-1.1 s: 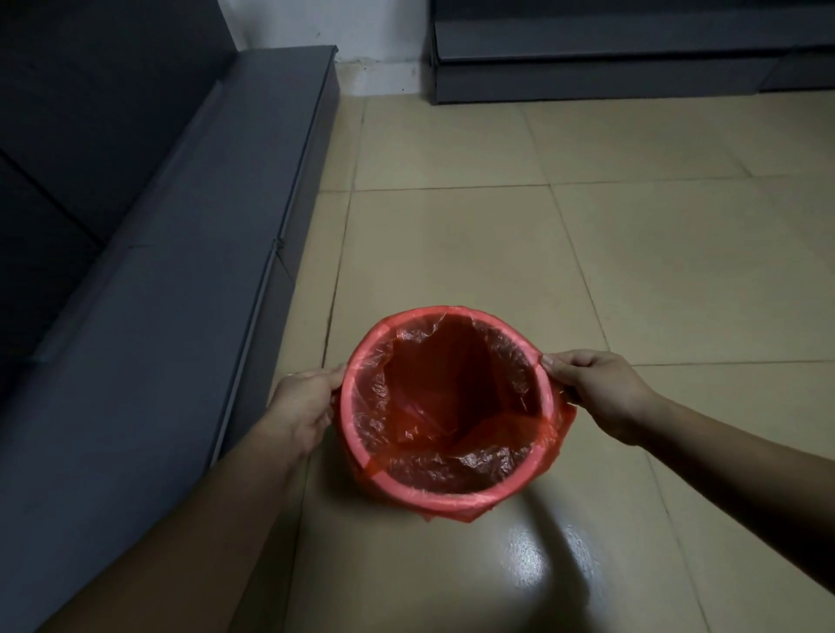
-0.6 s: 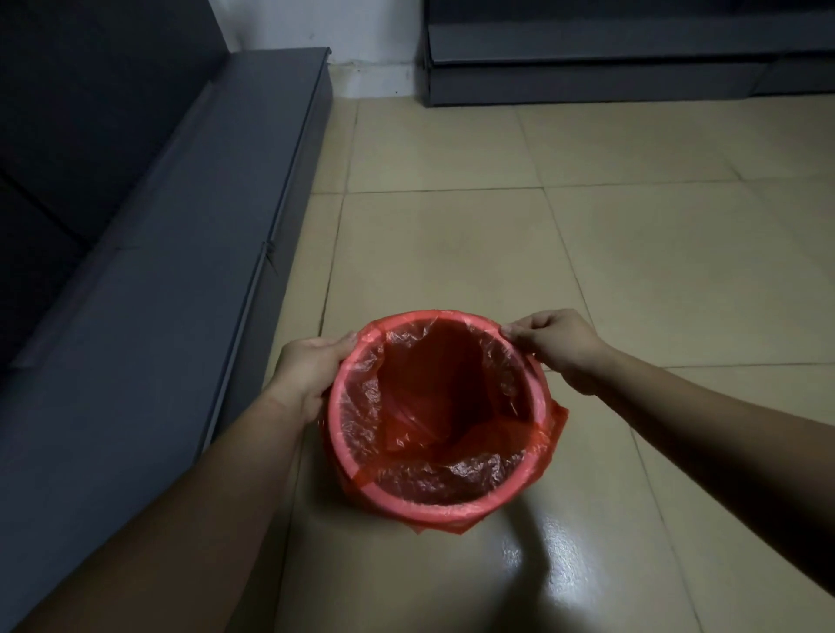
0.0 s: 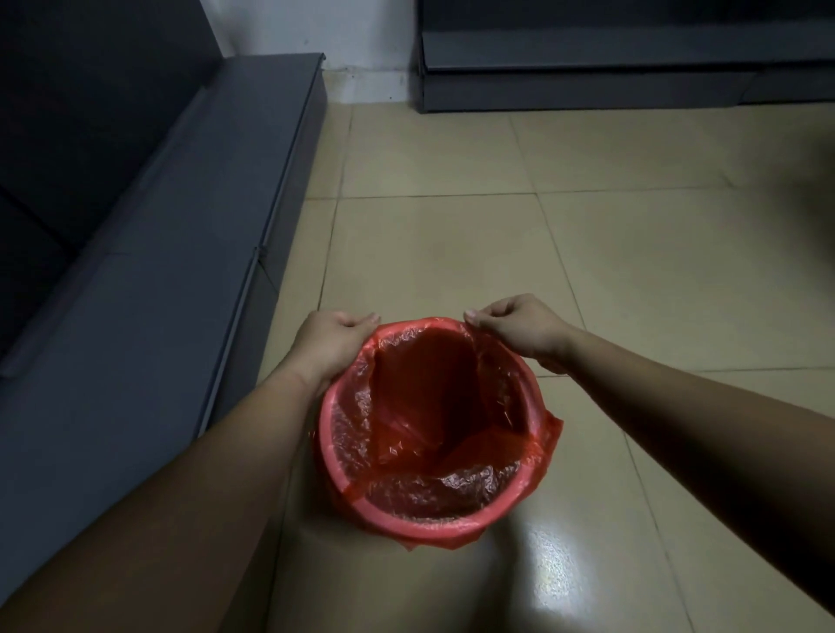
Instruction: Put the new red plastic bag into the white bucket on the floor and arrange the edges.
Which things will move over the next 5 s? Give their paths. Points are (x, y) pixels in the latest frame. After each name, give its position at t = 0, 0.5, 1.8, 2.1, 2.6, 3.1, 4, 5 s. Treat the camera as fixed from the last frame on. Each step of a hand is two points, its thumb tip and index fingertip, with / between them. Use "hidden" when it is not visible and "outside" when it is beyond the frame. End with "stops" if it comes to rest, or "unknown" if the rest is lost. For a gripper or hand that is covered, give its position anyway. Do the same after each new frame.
left hand: (380, 316)/(374, 324) (381, 329)/(377, 334) (385, 493)/(383, 538) (387, 523)/(380, 554) (387, 533)/(383, 553) (317, 502)/(322, 494) (329, 463)/(335, 476) (341, 394)/(340, 395)
right hand: (464, 315)/(470, 332) (461, 324)/(467, 333) (517, 475)/(531, 506) (519, 498)/(527, 522) (514, 503)/(526, 530) (530, 479)/(552, 506) (530, 474)/(543, 499) (533, 401)/(537, 421)

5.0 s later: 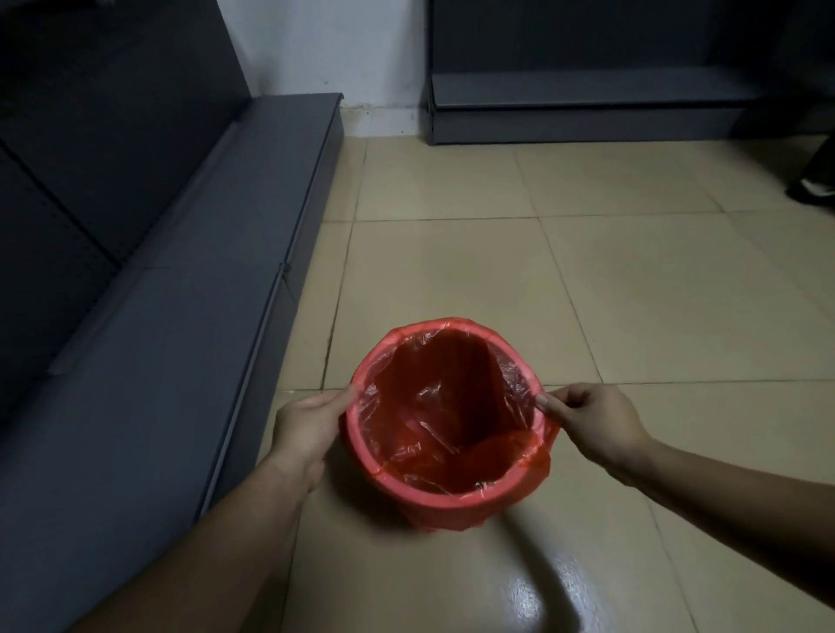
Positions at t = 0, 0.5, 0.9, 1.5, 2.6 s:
left hand: (362, 387)/(360, 390) (350, 393)/(345, 397) (375, 333)/(372, 342) (369, 338)/(376, 358) (443, 515)/(419, 513)
right hand: (534, 395)/(538, 414) (548, 406)/(546, 419) (503, 339)/(507, 353) (507, 337)/(509, 357) (552, 436)/(579, 479)

